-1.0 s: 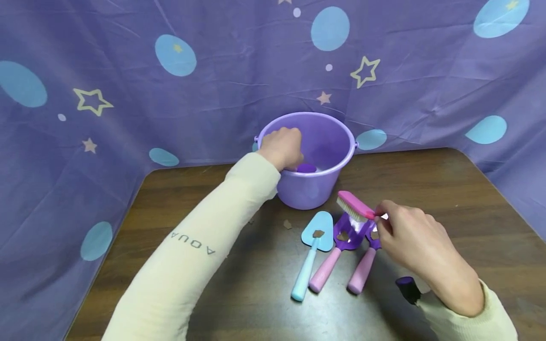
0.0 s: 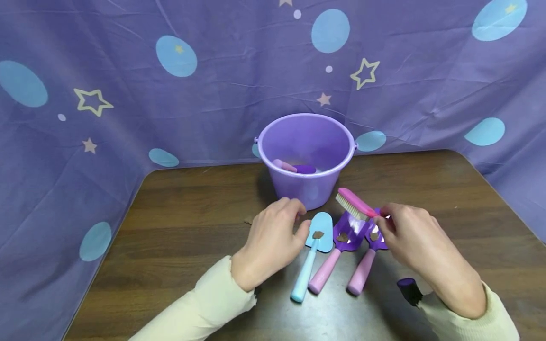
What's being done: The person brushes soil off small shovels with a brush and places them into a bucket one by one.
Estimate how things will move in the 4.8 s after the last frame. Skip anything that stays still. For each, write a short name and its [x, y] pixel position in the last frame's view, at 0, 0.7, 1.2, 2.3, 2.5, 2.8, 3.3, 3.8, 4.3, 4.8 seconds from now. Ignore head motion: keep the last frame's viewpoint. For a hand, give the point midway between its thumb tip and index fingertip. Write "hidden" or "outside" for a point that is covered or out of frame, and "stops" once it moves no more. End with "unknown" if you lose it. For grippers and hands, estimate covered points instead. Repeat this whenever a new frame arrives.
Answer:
pink scrub brush: [368, 210] [367, 211] [366, 212] [350, 221] [347, 223] [339, 227] [313, 238] [306, 246] [316, 235] [322, 222]
light blue shovel: [312, 254] [312, 254] [312, 253] [303, 252] [300, 253] [295, 252] [284, 249] [278, 250] stops
left hand: [299, 219] [302, 267] [303, 270] [291, 262] [288, 262] [282, 261] [272, 260] [266, 259] [264, 261] [261, 260]
right hand: [372, 217] [371, 219] [369, 220] [355, 228] [352, 232] [344, 236] [320, 246] [311, 254] [317, 243] [325, 233]

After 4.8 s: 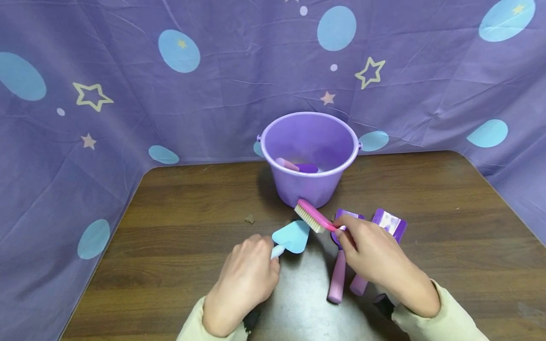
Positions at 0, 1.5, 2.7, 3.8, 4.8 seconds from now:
pink scrub brush: [325, 222] [327, 226] [315, 236] [330, 220] [322, 220]
right hand: [329, 233] [329, 235] [326, 250] [337, 230] [331, 235]

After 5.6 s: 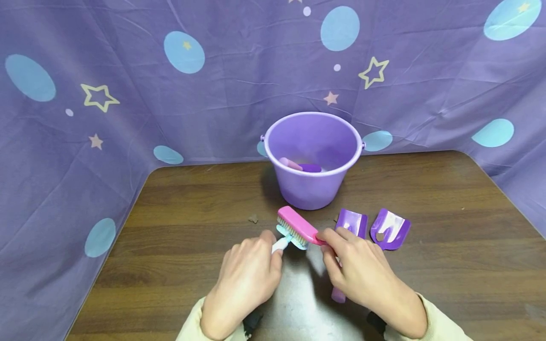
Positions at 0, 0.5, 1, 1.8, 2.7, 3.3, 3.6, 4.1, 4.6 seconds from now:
pink scrub brush: [311, 233] [322, 233] [314, 225] [320, 231] [307, 237] [317, 230] [320, 229] [331, 227] [356, 229]
right hand: [317, 246] [327, 246] [321, 238] [325, 246] [314, 248] [323, 242] [326, 241] [335, 237] [360, 238]

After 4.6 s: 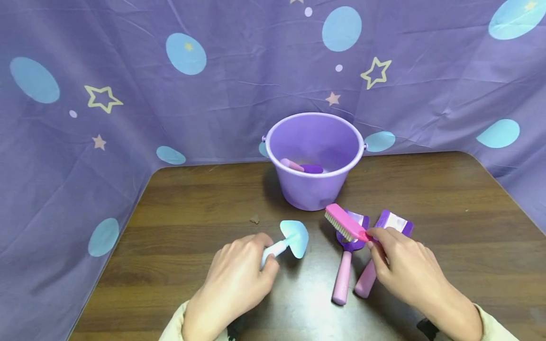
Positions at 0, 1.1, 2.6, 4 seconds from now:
pink scrub brush: [357, 230] [387, 226] [402, 219] [418, 219]
light blue shovel: [279, 247] [294, 167] [322, 170] [316, 171]
left hand: [263, 255] [273, 172] [310, 163] [334, 254]
right hand: [361, 240] [394, 241] [409, 231] [423, 231]

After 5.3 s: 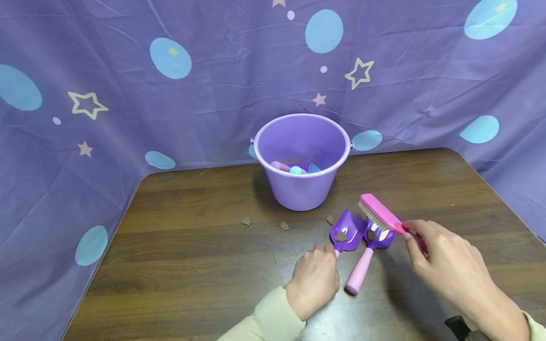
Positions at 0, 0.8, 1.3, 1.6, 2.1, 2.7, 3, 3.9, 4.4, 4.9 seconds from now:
pink scrub brush: [392, 221] [382, 224] [363, 230] [351, 233] [328, 242] [320, 240] [322, 236] [336, 219] [321, 244] [331, 231]
purple shovel with pink handle: [336, 253] [326, 261] [319, 261] [309, 255] [297, 248] [291, 248] [290, 250] [290, 253] [292, 249] [294, 250]
left hand: [325, 263] [313, 271] [306, 268] [295, 266] [283, 259] stops
right hand: [398, 231] [388, 237] [371, 243] [359, 246] [337, 255] [328, 253] [330, 248] [342, 233] [328, 256] [340, 245]

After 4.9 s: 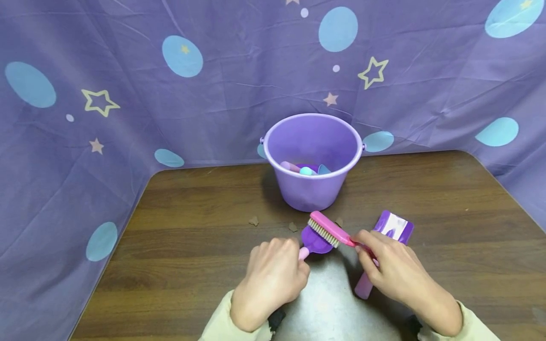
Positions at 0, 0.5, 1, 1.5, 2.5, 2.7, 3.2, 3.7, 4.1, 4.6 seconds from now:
pink scrub brush: [341, 234] [353, 225] [333, 247] [337, 246] [366, 221] [371, 220] [369, 220] [349, 235] [341, 247] [358, 230]
purple shovel with pink handle: [304, 253] [303, 253] [300, 250] [300, 252] [302, 251] [310, 253] [317, 260] [315, 255] [312, 255] [309, 253]
left hand: [289, 263] [289, 264] [285, 262] [286, 262] [289, 260] [297, 261] [312, 272] [310, 266] [306, 264] [302, 262]
right hand: [350, 249] [356, 238] [342, 259] [348, 260] [371, 235] [376, 233] [379, 236] [358, 250] [347, 257] [362, 242]

